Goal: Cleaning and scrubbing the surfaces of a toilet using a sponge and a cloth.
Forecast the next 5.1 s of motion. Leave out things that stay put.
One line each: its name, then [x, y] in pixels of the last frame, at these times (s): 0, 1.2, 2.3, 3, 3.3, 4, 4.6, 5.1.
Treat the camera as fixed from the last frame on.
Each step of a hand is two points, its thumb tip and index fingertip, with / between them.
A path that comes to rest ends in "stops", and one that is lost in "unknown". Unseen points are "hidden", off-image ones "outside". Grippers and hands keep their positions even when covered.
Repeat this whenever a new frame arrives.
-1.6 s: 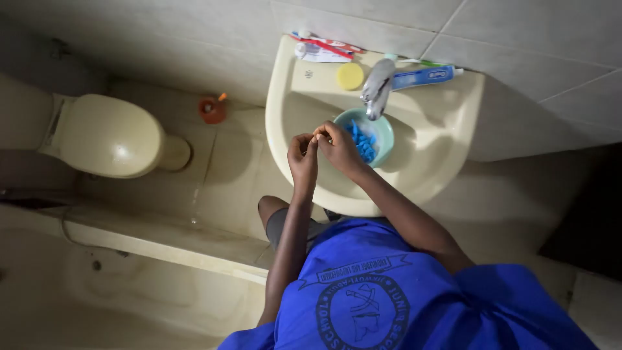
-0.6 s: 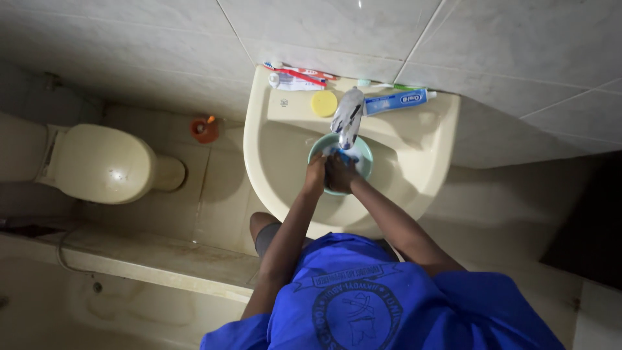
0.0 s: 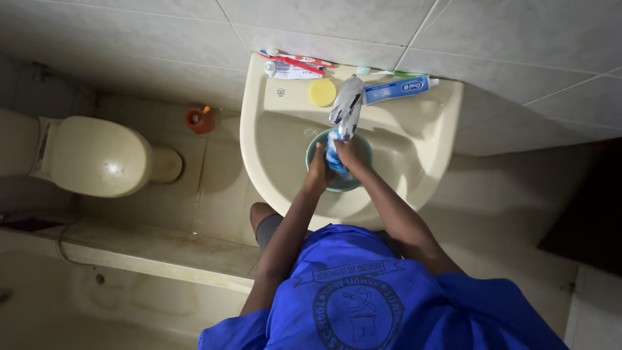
blue mesh scrubbing cloth: [335, 156] [332, 163] [335, 158] [330, 155] [330, 162] [278, 154] [81, 193] outside
left hand: [320, 144]/[338, 146] [313, 142]/[337, 140] [351, 163]/[355, 163] [348, 169]/[346, 158] [323, 148]/[335, 151] [275, 153]/[285, 151] [130, 180]/[142, 172] [26, 222]/[33, 207]
right hand: [333, 138]/[337, 134] [322, 148]/[324, 138] [324, 145]/[319, 137] [319, 131]/[314, 132] [324, 139]/[330, 129] [282, 148]/[292, 125] [114, 182]/[114, 154] outside

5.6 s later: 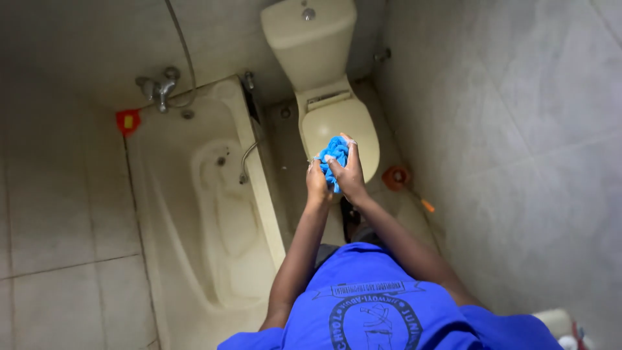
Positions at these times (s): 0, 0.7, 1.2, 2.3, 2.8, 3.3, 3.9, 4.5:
blue mesh scrubbing cloth: [334, 159] [334, 73] [303, 22] outside outside outside outside [301, 10]
left hand: [316, 157]/[325, 151] [318, 78]/[328, 75] [295, 24]/[306, 22] [298, 10]/outside outside outside [280, 1]/outside outside
right hand: [329, 157]/[341, 135] [327, 63]/[340, 43] [298, 20]/outside outside [306, 6]/outside outside [291, 9]/outside [300, 20]/[301, 5]

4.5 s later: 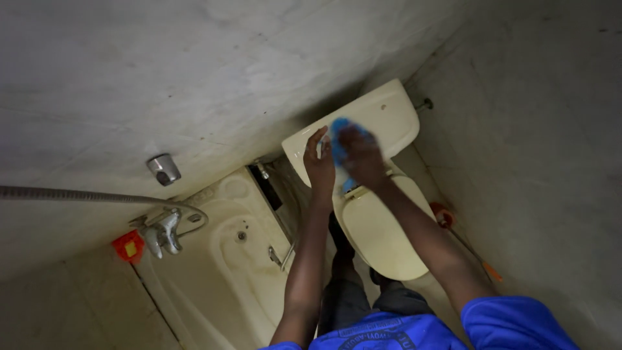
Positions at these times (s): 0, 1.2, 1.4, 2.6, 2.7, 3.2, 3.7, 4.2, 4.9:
blue mesh scrubbing cloth: [345, 139] [335, 146] [367, 127] [400, 103] [386, 114] [401, 109] [394, 139] [381, 145] [369, 141]
left hand: [328, 140]/[325, 129] [323, 143]/[320, 133] [315, 147]/[314, 138] [380, 141]/[358, 119] [372, 137]/[353, 117] [373, 144]/[361, 124] [367, 148]/[356, 127] [359, 152]/[349, 132] [336, 155]/[331, 138]
right hand: [346, 154]/[344, 132] [325, 171]/[324, 151] [350, 145]/[352, 124] [379, 119]/[385, 99] [373, 129]/[379, 111] [387, 119]/[396, 104] [386, 136]/[418, 130] [363, 143]/[398, 136] [351, 152]/[361, 132]

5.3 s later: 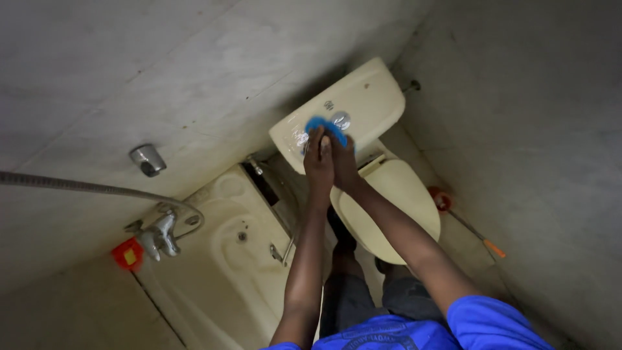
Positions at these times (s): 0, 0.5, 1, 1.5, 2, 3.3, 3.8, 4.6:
blue mesh scrubbing cloth: [327, 130] [375, 155] [396, 189] [372, 187] [358, 181] [344, 168] [347, 165] [369, 161]
left hand: [327, 141]/[321, 128] [369, 161]/[361, 148] [398, 189]/[378, 183] [372, 186]/[360, 179] [351, 179]/[344, 174] [336, 174]/[332, 171] [354, 165]/[348, 164] [373, 160]/[371, 159]
right hand: [319, 151]/[323, 130] [374, 168]/[371, 155] [401, 194]/[404, 184] [377, 202]/[370, 181] [369, 188]/[359, 166] [340, 177]/[336, 174] [353, 174]/[349, 173] [371, 154]/[365, 149]

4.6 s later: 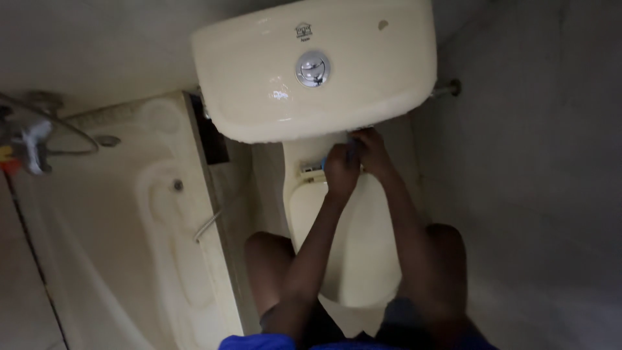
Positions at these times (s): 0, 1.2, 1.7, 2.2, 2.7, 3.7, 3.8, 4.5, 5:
blue mesh scrubbing cloth: [350, 153] [337, 173] [321, 171] [324, 169] [338, 175] [351, 169] [347, 172] [349, 238] outside
left hand: [353, 153]/[352, 150] [332, 187]/[335, 180] [312, 187]/[317, 180] [318, 185]/[321, 178] [324, 172]/[325, 168] [337, 168]/[327, 156] [339, 169]/[328, 157] [339, 216]/[345, 205] [364, 341]/[368, 310]
right hand: [357, 145]/[353, 135] [349, 189]/[340, 183] [334, 190]/[323, 184] [332, 181]/[325, 176] [349, 168]/[357, 160] [338, 180]/[338, 175] [354, 172]/[354, 167] [357, 239]/[352, 227] outside

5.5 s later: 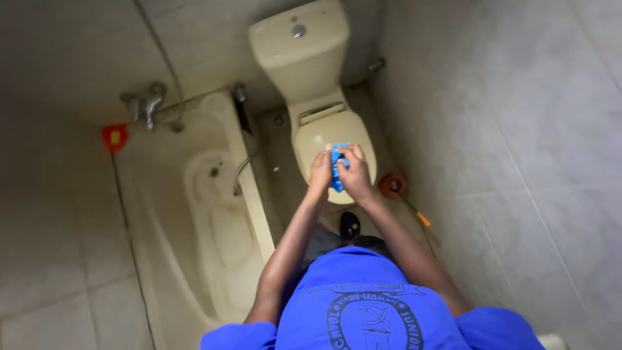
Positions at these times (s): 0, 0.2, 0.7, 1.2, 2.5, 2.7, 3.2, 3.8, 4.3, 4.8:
blue mesh scrubbing cloth: [339, 166] [342, 180] [383, 231] [444, 311] outside outside outside outside outside outside
left hand: [328, 148]/[337, 153] [333, 160]/[341, 168] [379, 211]/[388, 214] [444, 281]/[451, 289] outside outside outside outside outside outside
right hand: [339, 162]/[338, 151] [343, 178]/[342, 167] [399, 235]/[409, 222] [459, 323]/[467, 314] outside outside outside outside outside outside

